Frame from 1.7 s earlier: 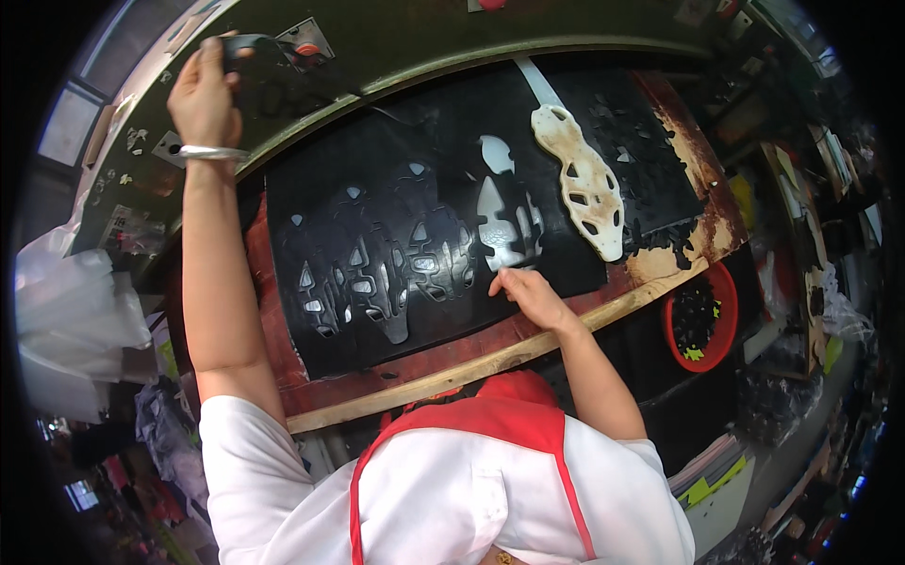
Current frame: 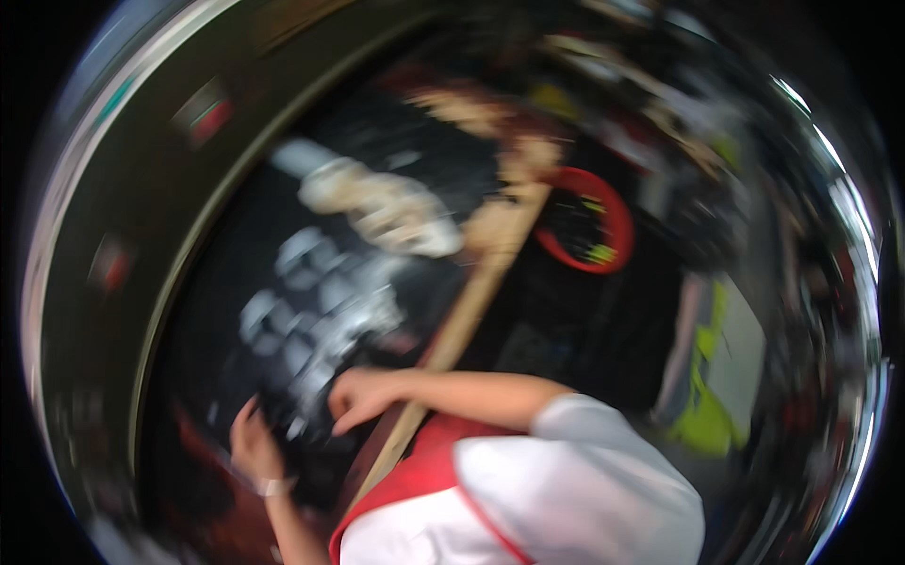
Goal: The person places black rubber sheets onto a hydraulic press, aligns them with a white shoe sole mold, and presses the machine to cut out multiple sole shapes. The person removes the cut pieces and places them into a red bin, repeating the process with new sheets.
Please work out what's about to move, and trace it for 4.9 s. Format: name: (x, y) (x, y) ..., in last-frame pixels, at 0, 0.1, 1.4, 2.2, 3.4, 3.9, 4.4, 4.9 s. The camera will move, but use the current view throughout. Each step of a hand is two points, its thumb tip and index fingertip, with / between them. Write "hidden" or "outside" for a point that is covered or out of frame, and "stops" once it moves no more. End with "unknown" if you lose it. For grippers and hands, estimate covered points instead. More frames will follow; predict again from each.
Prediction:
black rubber sheet: (290, 304) (303, 306) (294, 327) (282, 346) (281, 336) (268, 351) (268, 350) (278, 329)
bunch of black cut sole pieces: (279, 414) (255, 424) (269, 406) (296, 468) (130, 536) hidden (138, 547) hidden
left hand: (256, 411)/(255, 402) (241, 411)/(236, 396) (241, 398)/(255, 394) (327, 476)/(313, 462) unknown
right hand: (339, 434)/(345, 419) (331, 436)/(333, 424) (325, 384)/(340, 400) (335, 451)/(351, 450) (337, 443)/(344, 442) (350, 447)/(350, 439) (349, 432)/(353, 426) (378, 330)/(382, 328)

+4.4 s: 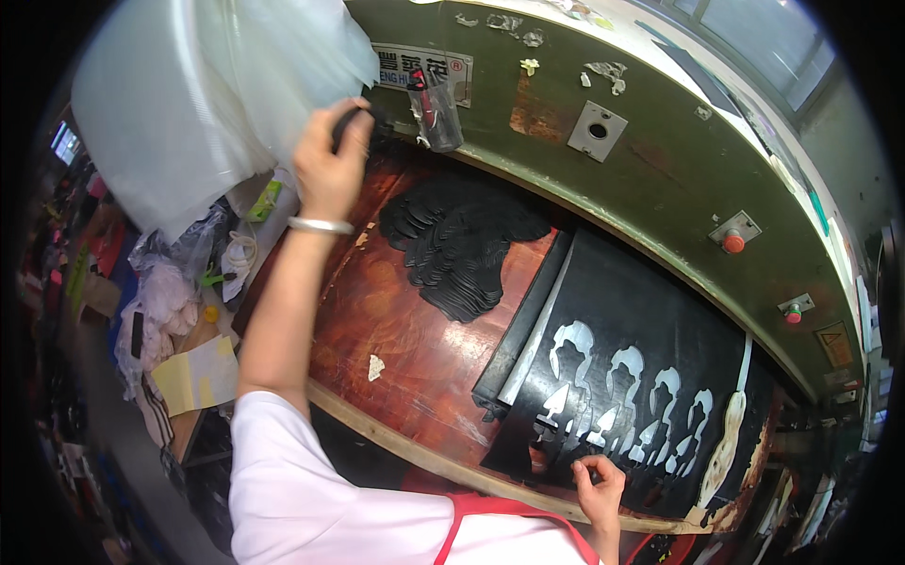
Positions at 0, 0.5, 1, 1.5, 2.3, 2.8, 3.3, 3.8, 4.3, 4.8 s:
white shoe sole mold: (723, 449) (723, 449) (714, 439) (743, 476) (717, 402) (608, 329) (641, 278) (641, 278) (641, 278) (622, 295)
black rubber sheet: (629, 374) (631, 370) (632, 373) (653, 396) (620, 369) (641, 374) (642, 355) (621, 325) (634, 312) (628, 319)
red-brown wooden sliding press table: (389, 325) (389, 325) (389, 325) (389, 325) (389, 325) (389, 325) (434, 262) (442, 245) (466, 248) (435, 303)
left hand: (364, 122)/(357, 111) (506, 334)/(507, 310) (557, 494)/(580, 470) (572, 527)/(574, 497) (554, 400)/(553, 361) (557, 401)/(557, 358) (538, 333)/(535, 308) (565, 308)/(551, 308) (575, 328)/(562, 329) (554, 392)/(536, 399)
right hand: (572, 466)/(577, 469) (649, 470)/(648, 472) (673, 477)/(708, 463) (728, 510)/(731, 477) (697, 473)/(713, 424) (581, 388)/(624, 353) (767, 335)/(782, 340) (758, 338)/(786, 339) (727, 363)/(738, 365) (595, 340)/(645, 292)

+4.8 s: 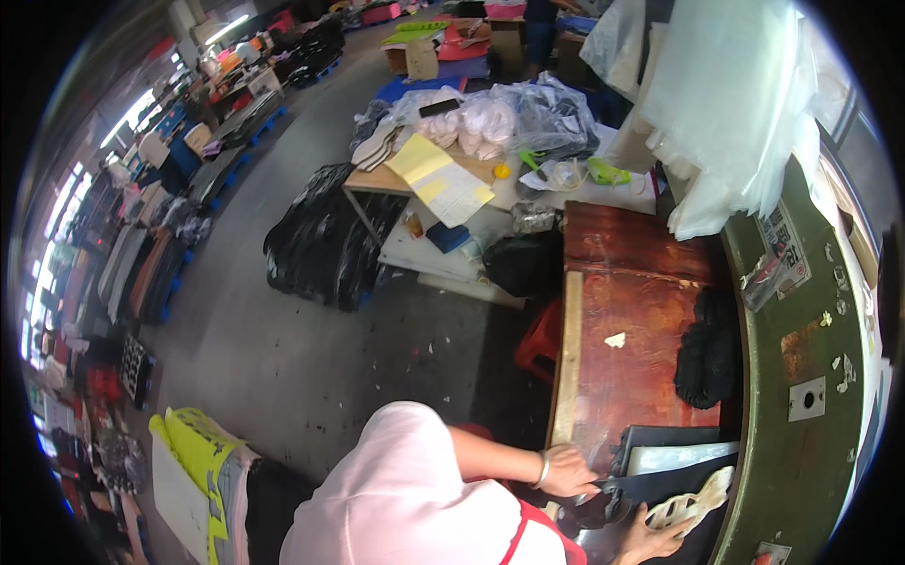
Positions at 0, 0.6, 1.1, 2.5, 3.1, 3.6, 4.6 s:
white shoe sole mold: (690, 506) outside (670, 540) (673, 528) outside outside hidden
black rubber sheet: (658, 530) (625, 542) (613, 553) (628, 556) (600, 549) (600, 547) (648, 538)
red-brown wooden sliding press table: (629, 360) (569, 319) (590, 325) (641, 330) (564, 317) (579, 318) (674, 337)
left hand: (593, 493)/(576, 483) (540, 470)/(530, 466) (572, 459)/(563, 457) (623, 445)/(610, 441) (534, 441)/(528, 439) (545, 438)/(536, 440) (672, 427)/(667, 427)
right hand: (641, 506)/(698, 522) outside (632, 539)/(676, 560) outside outside outside outside

